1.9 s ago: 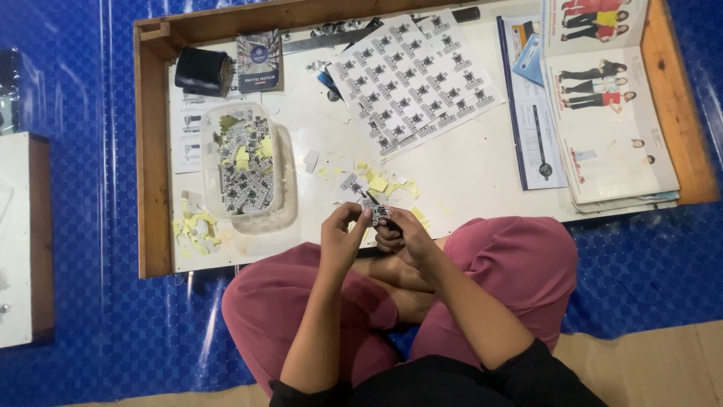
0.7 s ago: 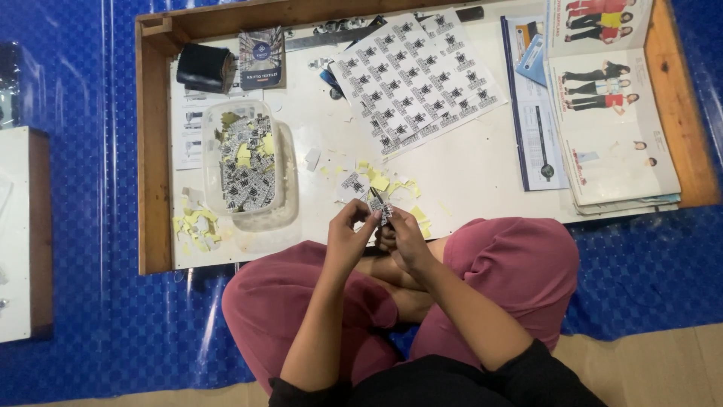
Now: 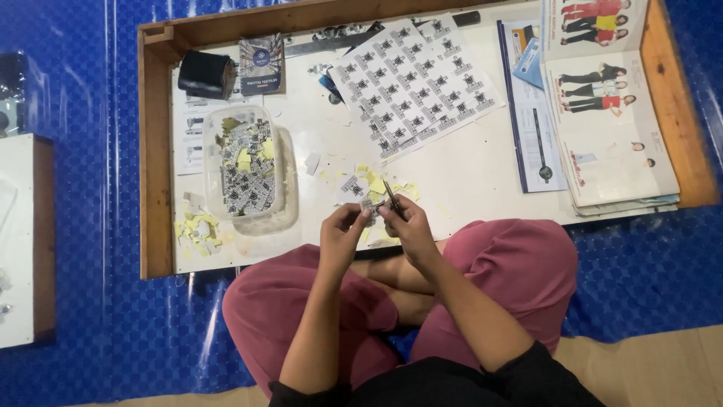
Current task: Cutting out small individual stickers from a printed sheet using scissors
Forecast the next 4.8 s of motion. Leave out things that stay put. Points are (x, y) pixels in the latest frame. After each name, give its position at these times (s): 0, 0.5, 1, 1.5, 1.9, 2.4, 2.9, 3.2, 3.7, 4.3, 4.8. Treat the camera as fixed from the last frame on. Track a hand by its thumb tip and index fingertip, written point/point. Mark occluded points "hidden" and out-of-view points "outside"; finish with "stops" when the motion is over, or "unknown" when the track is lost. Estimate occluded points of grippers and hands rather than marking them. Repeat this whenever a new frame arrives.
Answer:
small black thread snips: (394, 201) (379, 206) (377, 213) (382, 213) (385, 211) (384, 210) (377, 211) (377, 213) (378, 210) (383, 205) (393, 205)
small black-and-white printed sticker: (374, 207) (356, 211) (364, 216) (371, 219) (374, 218) (373, 218) (366, 218) (365, 218) (368, 218) (376, 217) (369, 220)
left hand: (370, 213)/(369, 213) (362, 205)/(365, 208) (370, 208)/(371, 212) (375, 209)/(374, 220) (379, 210)/(378, 221) (379, 210)/(377, 219) (372, 213)/(370, 219) (371, 215)/(370, 221) (375, 214)/(373, 220) (382, 212)/(380, 219) (384, 221)/(374, 227)
right hand: (381, 208)/(383, 208) (375, 210)/(376, 220) (385, 205)/(379, 226) (386, 207)/(377, 226) (389, 206)/(380, 226) (390, 205)/(385, 227) (386, 206)/(391, 229) (384, 207)/(391, 229) (385, 204)/(389, 227) (389, 199)/(385, 224) (381, 204)/(379, 211)

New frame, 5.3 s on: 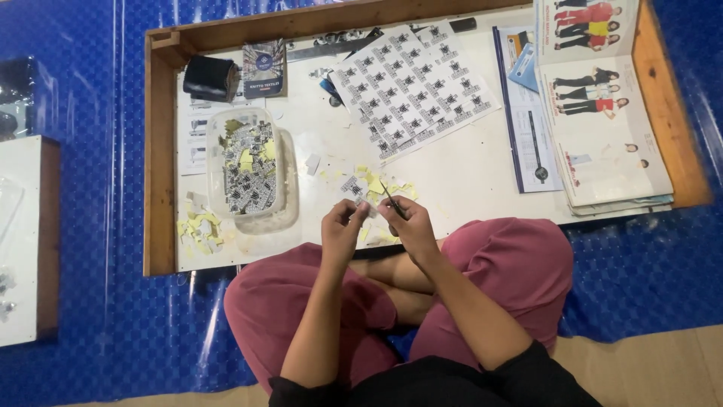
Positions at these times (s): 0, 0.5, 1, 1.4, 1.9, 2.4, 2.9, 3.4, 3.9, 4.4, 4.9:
small black thread snips: (394, 202) (408, 197) (386, 205) (381, 206) (379, 203) stops
small black-and-white printed sticker: (365, 208) (379, 198) (356, 192) (352, 193) (357, 198) (361, 199) (363, 199) (365, 199) (367, 199) stops
left hand: (369, 204)/(364, 219) (369, 203)/(368, 195) (365, 201)/(363, 204) (362, 199)/(362, 203) (365, 203)/(364, 204) (368, 203)/(366, 202) (371, 204)/(369, 202) (369, 205)/(367, 202) (370, 208)/(369, 204) (375, 206)/(374, 203) (376, 210)/(375, 206)
right hand: (382, 207)/(381, 209) (396, 200)/(395, 204) (395, 201)/(384, 220) (388, 202)/(382, 222) (389, 202)/(386, 221) stops

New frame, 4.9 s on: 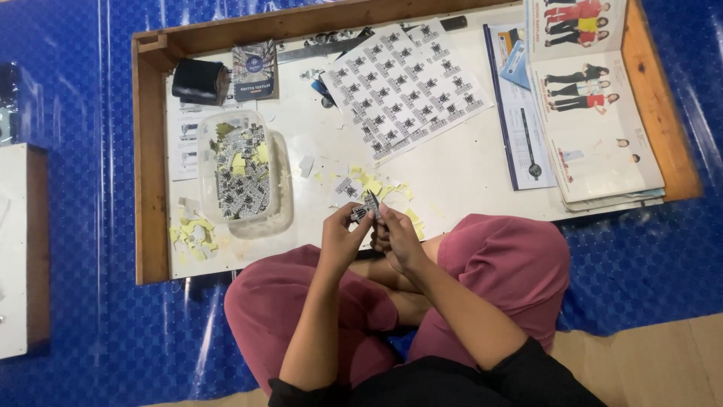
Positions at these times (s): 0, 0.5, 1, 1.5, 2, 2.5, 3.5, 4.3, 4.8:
small black thread snips: (376, 207) (380, 204) (382, 203) (391, 197) (390, 189) (388, 186) (403, 181) (407, 168) (405, 168)
small black-and-white printed sticker: (366, 207) (372, 208) (372, 210) (371, 210) (362, 202) (329, 183) hidden hidden hidden
square sticker with black logo: (348, 189) (348, 189) (348, 189) (348, 189) (348, 189) (348, 189) (348, 189) (345, 192) (336, 197)
left hand: (370, 217)/(369, 213) (376, 218)/(374, 215) (378, 217)/(374, 216) (376, 214)/(370, 217) (367, 212)/(356, 216) (317, 188)/(317, 190) (316, 187)/(308, 175) (349, 202)/(333, 188) (333, 189)/(325, 183)
right hand: (384, 203)/(384, 224) (383, 200)/(384, 223) (385, 203)/(383, 223) (401, 183)/(384, 204) (377, 197)/(377, 197) (378, 191)/(376, 194) (402, 186)/(397, 193) (402, 173)/(399, 180) (400, 175)/(396, 181)

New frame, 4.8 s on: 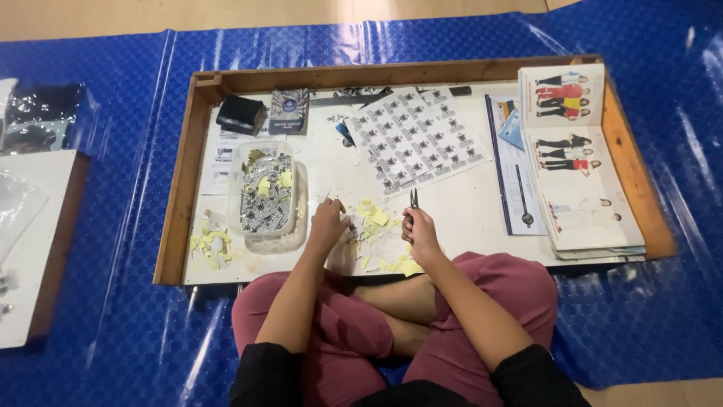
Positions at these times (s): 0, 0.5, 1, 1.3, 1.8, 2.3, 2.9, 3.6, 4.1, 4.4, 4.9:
small black thread snips: (413, 203) (414, 200) (403, 195) (394, 201) (379, 212) (380, 208) (383, 210) (386, 204) (394, 203) stops
square sticker with black logo: (349, 226) (350, 213) (379, 198) (374, 209) (357, 194) (365, 199) (370, 202) (375, 214) (377, 210) (383, 207) (375, 201)
left hand: (347, 219)/(341, 213) (344, 219)/(343, 213) (375, 210)/(369, 208) (377, 220)/(371, 215) (362, 200)/(361, 205) (371, 204)/(370, 213) (374, 208)/(372, 219) (380, 220)/(376, 227) (377, 217)/(374, 218) (377, 216)/(373, 219) (373, 214)/(368, 216)
right hand: (409, 209)/(405, 214) (407, 207)/(404, 211) (387, 203)/(393, 207) (379, 207)/(391, 216) (386, 210)/(379, 225) (387, 209)/(383, 225) (389, 208)/(389, 226) (390, 205)/(389, 223) (383, 205)/(386, 209) (389, 202)/(392, 202) (386, 205)/(386, 206)

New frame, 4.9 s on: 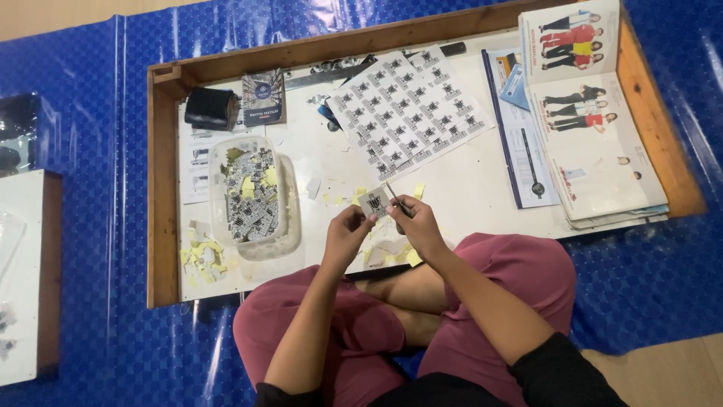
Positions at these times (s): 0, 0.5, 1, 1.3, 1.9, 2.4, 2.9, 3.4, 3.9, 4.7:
small black thread snips: (399, 201) (394, 206) (396, 201) (387, 209) (381, 216) (377, 218) (378, 213) (401, 208) (400, 208) (383, 218)
square sticker with black logo: (375, 203) (373, 224) (366, 218) (364, 218) (367, 224) (354, 212) (357, 213) (373, 221) (368, 209) (364, 211)
left hand: (375, 219)/(369, 221) (382, 232)/(376, 228) (376, 223)/(370, 220) (373, 222)/(368, 221) (376, 229)/(375, 225) (365, 210)/(367, 219) (368, 209)/(370, 221) (388, 228)/(379, 227) (377, 218)/(374, 218) (378, 219)/(375, 223)
right hand: (388, 208)/(388, 208) (382, 217)/(384, 216) (398, 202)/(387, 214) (395, 205)/(384, 224) (387, 214)/(388, 230) (383, 216)/(383, 233) (385, 214)/(385, 231) (390, 213)/(389, 213) (390, 214)/(391, 222) (391, 214)/(387, 235)

